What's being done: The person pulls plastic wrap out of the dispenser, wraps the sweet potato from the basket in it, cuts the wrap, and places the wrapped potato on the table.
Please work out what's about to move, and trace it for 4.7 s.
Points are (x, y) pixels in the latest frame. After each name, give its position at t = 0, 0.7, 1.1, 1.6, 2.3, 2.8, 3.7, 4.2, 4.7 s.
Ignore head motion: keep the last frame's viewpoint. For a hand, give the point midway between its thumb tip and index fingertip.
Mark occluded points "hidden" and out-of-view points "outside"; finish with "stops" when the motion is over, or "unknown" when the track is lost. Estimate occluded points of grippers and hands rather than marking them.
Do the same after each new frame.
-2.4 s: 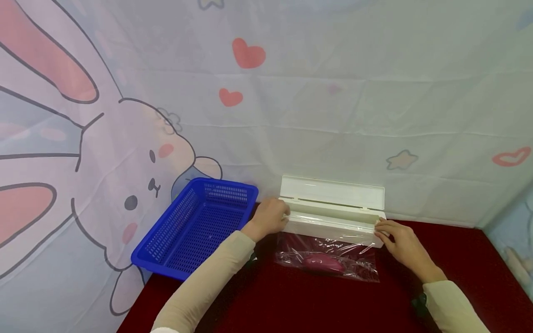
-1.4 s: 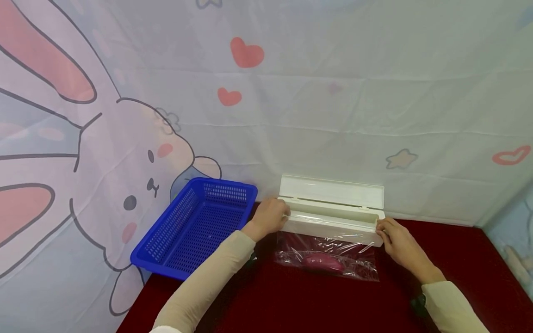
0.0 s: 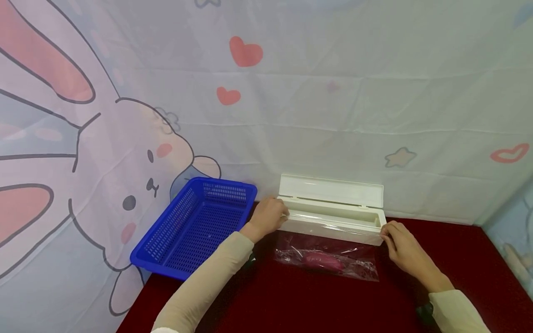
left hand: (285, 213) (284, 213) (284, 211) (281, 214) (280, 214) (279, 217) (280, 220) stops
right hand: (373, 233) (373, 231) (374, 231) (373, 233) (373, 233) (376, 236) (369, 246) (359, 258) (359, 261)

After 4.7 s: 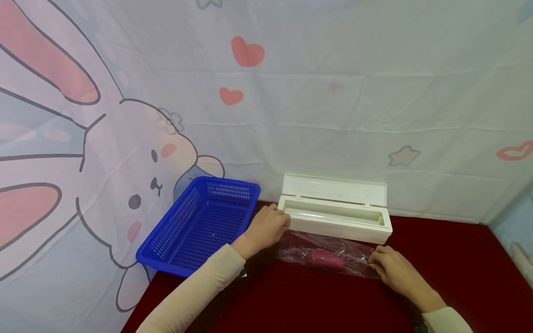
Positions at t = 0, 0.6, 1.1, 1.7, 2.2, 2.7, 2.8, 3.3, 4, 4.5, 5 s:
clear plastic wrap sheet: (327, 253) (330, 255) (331, 257) (330, 261) (329, 264) (328, 267) (329, 268) (328, 269) (328, 263) stops
left hand: (283, 223) (281, 223) (280, 225) (279, 234) (277, 241) (277, 248) (276, 248) (273, 252) (276, 252) (276, 246) (290, 243)
right hand: (362, 260) (369, 252) (371, 248) (371, 265) (368, 280) (367, 285) (366, 286) (364, 285) (364, 280) (367, 271) (352, 260)

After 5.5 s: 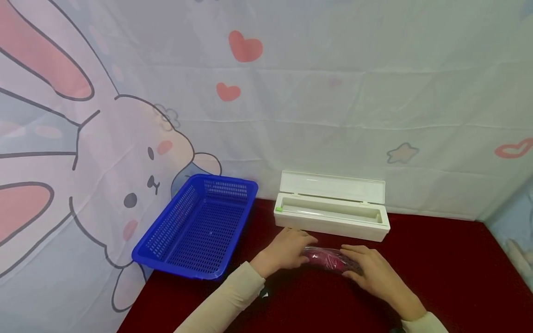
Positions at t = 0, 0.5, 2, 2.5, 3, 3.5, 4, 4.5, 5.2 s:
left hand: (308, 245) (305, 249) (297, 252) (295, 251) (297, 255) (298, 257) (296, 256) (298, 253) (297, 251)

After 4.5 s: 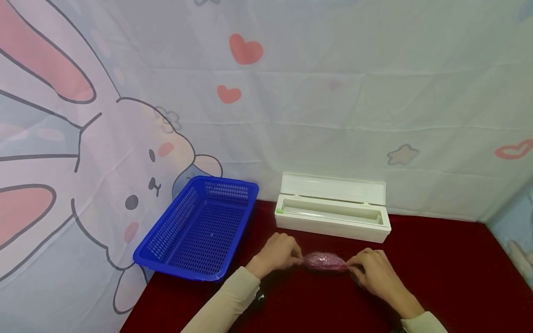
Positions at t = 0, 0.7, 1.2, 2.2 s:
left hand: (298, 254) (298, 252) (298, 253) (297, 243)
right hand: (342, 260) (343, 261) (341, 260) (345, 250)

